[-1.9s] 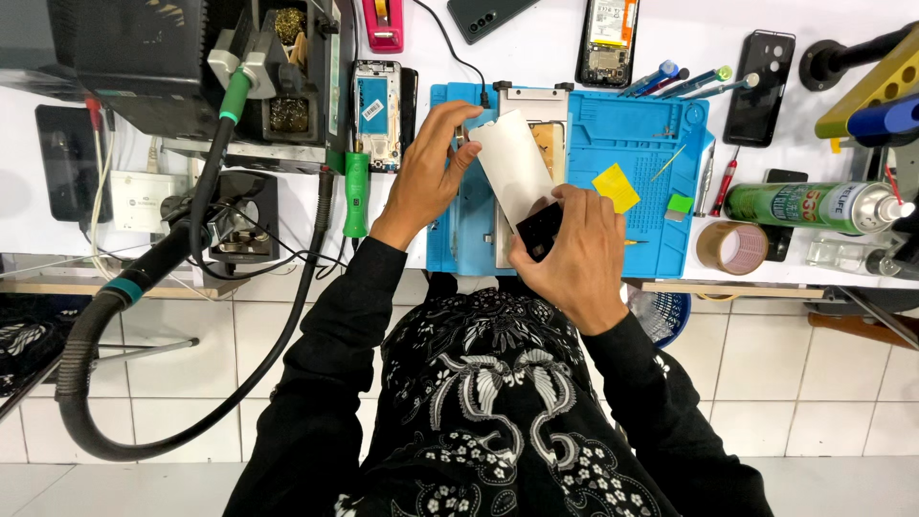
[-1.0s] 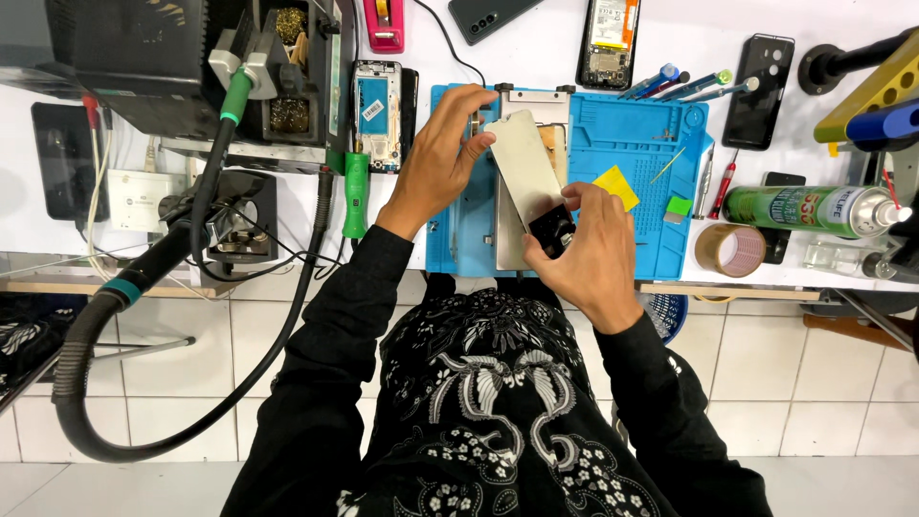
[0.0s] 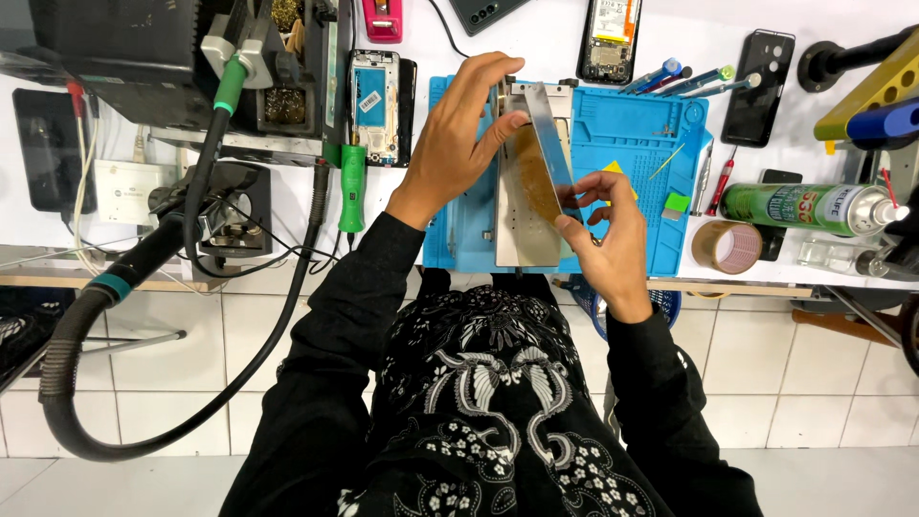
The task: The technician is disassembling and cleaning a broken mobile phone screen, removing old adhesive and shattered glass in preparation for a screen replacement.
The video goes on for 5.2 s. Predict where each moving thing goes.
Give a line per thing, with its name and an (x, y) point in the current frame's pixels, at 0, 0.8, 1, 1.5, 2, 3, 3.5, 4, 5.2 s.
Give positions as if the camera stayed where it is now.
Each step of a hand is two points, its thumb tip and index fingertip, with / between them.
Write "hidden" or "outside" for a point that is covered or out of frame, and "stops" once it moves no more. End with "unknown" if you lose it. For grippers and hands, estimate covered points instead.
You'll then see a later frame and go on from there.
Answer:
cracked phone display panel: (551, 155) (604, 132) (609, 132) (623, 141) (663, 159) (666, 185) (670, 185) (662, 190) (656, 201)
small spool of cutting wire: (500, 101) (500, 117) (506, 122) (533, 143) (543, 150) (623, 134) (640, 106) (620, 102) (600, 102)
left hand: (522, 118)/(522, 65) (523, 127)/(521, 83) (533, 129)/(527, 89) (565, 153)/(560, 124) (574, 160)/(570, 121) (662, 155)/(659, 102) (674, 127)/(676, 66) (655, 123)/(651, 63) (635, 122)/(626, 60)
right hand: (563, 219)/(579, 190) (586, 214)/(614, 175) (584, 214)/(618, 177) (591, 218)/(624, 184) (608, 231)/(653, 197) (684, 249)/(634, 221) (711, 247)/(630, 205) (706, 244)/(616, 215) (703, 253)/(609, 232)

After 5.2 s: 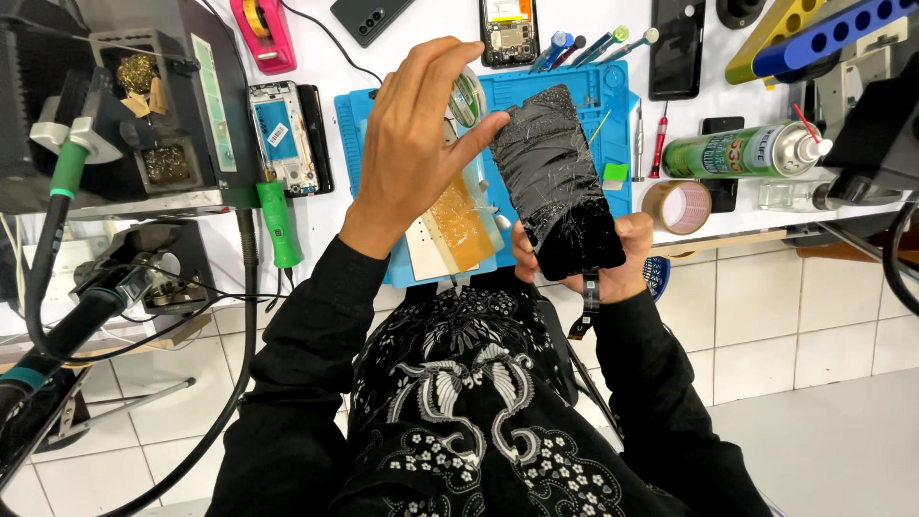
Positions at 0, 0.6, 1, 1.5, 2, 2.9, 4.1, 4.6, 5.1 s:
cracked phone display panel: (557, 182) (575, 184) (659, 160) (672, 135) (609, 137) (560, 134) (630, 141) stops
small spool of cutting wire: (465, 98) (448, 94) (461, 89) (515, 81) (546, 103) (531, 110) (638, 140) (573, 150) (559, 132)
left hand: (507, 110)/(477, 51) (487, 104)/(458, 48) (498, 95)/(476, 41) (550, 101)/(535, 30) (577, 134)/(563, 57) (568, 140)/(551, 52) (669, 166)/(671, 123) (594, 107)/(609, 140) (573, 116)/(576, 129)
right hand: (611, 227)/(521, 222) (632, 231)/(542, 218) (690, 215)/(600, 188) (684, 178)/(614, 151) (630, 156)/(567, 152) (591, 127)/(573, 138) (619, 195)/(599, 184) (690, 178)/(661, 200) (629, 93)/(617, 75)

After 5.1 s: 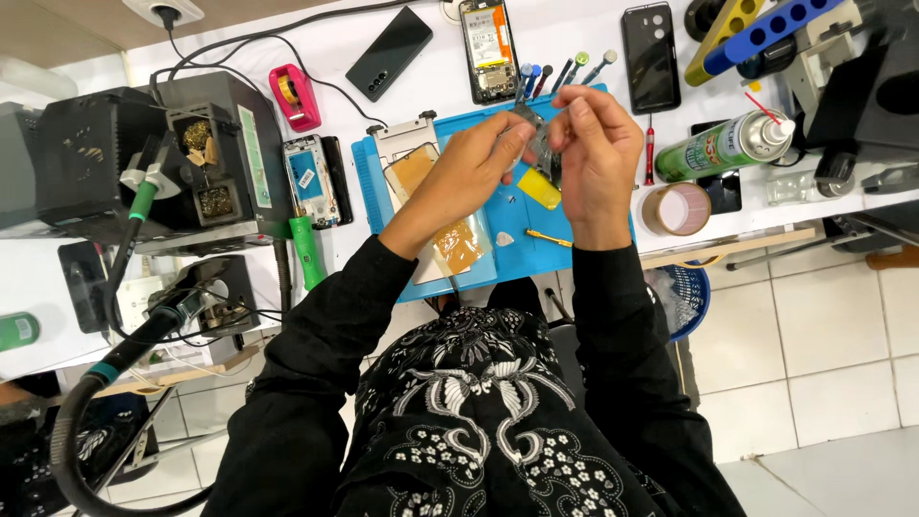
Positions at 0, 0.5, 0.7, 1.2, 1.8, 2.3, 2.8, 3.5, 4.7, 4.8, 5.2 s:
small spool of cutting wire: (520, 141) (503, 126) (507, 131) (500, 153) (490, 186) (376, 260) (386, 252) (379, 248) stops
small gold screwdriver: (550, 238) (550, 238) (550, 238) (550, 238) (550, 238) (550, 238) (550, 238) (550, 238) (737, 297) (768, 320) (826, 371)
left hand: (524, 124)/(537, 138) (510, 124)/(518, 136) (509, 129)/(516, 140) (532, 168)/(536, 160) (477, 177)/(528, 155) (362, 250)/(378, 245) (379, 247)/(382, 239) (352, 244)/(349, 229) (733, 321)/(744, 253) (752, 333)/(767, 297) (817, 337)/(787, 361)
right hand: (579, 102)/(567, 89) (518, 126)/(510, 122) (519, 122)/(514, 131) (554, 108)/(546, 122) (555, 172)/(549, 171) (589, 214)/(581, 212) (591, 211)/(595, 183) (633, 186)/(645, 153) (721, 317)/(727, 311) (743, 336)/(757, 325) (797, 384)/(789, 364)

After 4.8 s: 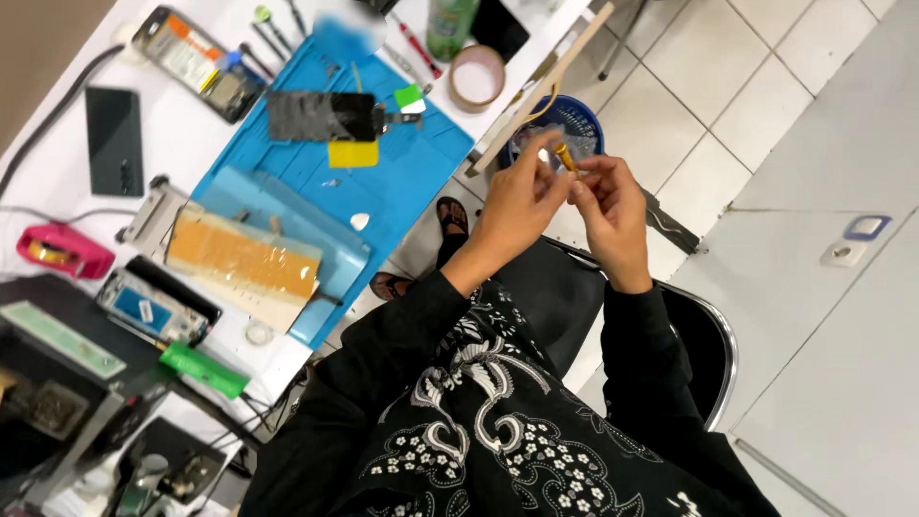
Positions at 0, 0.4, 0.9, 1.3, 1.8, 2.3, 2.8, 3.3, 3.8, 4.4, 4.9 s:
cracked phone display panel: (323, 116) (323, 116) (323, 116) (323, 116) (323, 116) (323, 116) (323, 116) (323, 116) (263, 156) (279, 152) (278, 150)
small gold screwdriver: (569, 161) (667, 151) (675, 158) (636, 162) (596, 173) (589, 218) (501, 209) (370, 195) stops
tiny scrap of debris: (329, 182) (329, 182) (329, 182) (329, 182) (329, 182) (329, 182) (329, 182) (329, 182) (329, 182) (329, 182) (287, 225)
left hand: (570, 179)/(560, 134) (622, 140)/(619, 175) (656, 142)/(651, 162) (638, 158)/(620, 174) (646, 129)/(643, 152) (696, 114)/(673, 165) (600, 189)/(617, 140) (428, 301)/(432, 259) (347, 353)/(348, 307) (351, 346)/(347, 305) (345, 365)/(341, 321)
right hand: (574, 180)/(579, 160) (653, 176)/(637, 163) (657, 179)/(643, 172) (612, 180)/(609, 179) (579, 174)/(567, 184) (582, 222)/(572, 228) (510, 218)/(508, 226) (382, 204)/(393, 195) (322, 177)/(293, 126) (339, 175)/(318, 122) (306, 227)/(296, 214)

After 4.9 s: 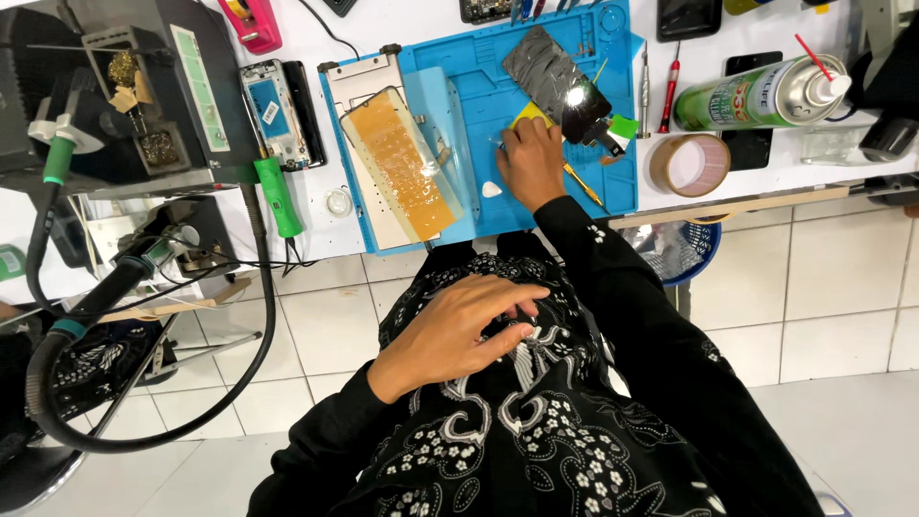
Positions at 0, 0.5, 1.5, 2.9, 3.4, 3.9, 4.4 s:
broken glass covered in brown tape: (402, 164) (402, 164) (402, 164) (414, 159) (420, 166) (442, 179) (454, 188)
translucent perforated silicone mat: (404, 167) (404, 167) (404, 167) (415, 162) (422, 169) (444, 182) (456, 191)
left hand: (526, 329)/(549, 293) (524, 327)/(545, 293) (635, 340)/(664, 327) (351, 120)/(349, 111) (363, 123)/(351, 126) (359, 193)/(358, 200) (422, 104)/(433, 112)
right hand: (500, 151)/(505, 136) (505, 145)/(511, 148) (721, 281)/(722, 284) (472, 204)/(473, 198) (477, 208)/(481, 198) (500, 216)/(501, 206) (519, 214)/(513, 206)

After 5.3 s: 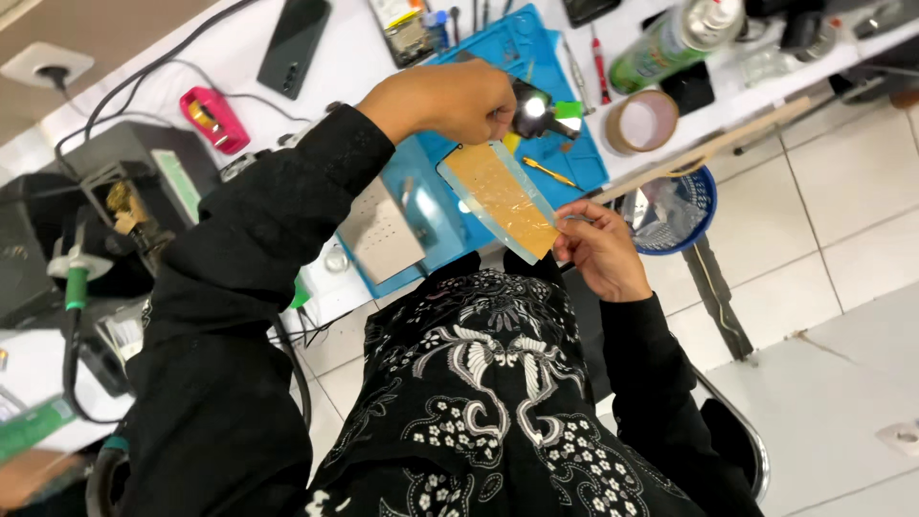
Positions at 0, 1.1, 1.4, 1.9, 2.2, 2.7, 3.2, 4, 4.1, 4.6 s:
broken glass covered in brown tape: (501, 200) (697, 226) (697, 192) (712, 194) (704, 187) (697, 181) (682, 191) (685, 181) (685, 180) (687, 174)
translucent perforated silicone mat: (500, 203) (700, 226) (698, 193) (714, 195) (704, 192) (688, 210) (676, 230) stops
left hand: (469, 123)/(469, 122) (676, 200)/(679, 193) (664, 212)/(666, 207) (673, 209)/(674, 202) (661, 204)/(660, 204) (667, 169)/(665, 172) (656, 170)/(663, 161) (629, 184)/(636, 173) (632, 177)/(638, 174) (652, 179)/(660, 171)
right hand: (556, 223)/(559, 219) (686, 231)/(687, 227) (672, 217)/(672, 215) (674, 209)/(673, 208) (669, 211)/(670, 210) (665, 238)/(664, 236) (646, 255)/(646, 251) stops

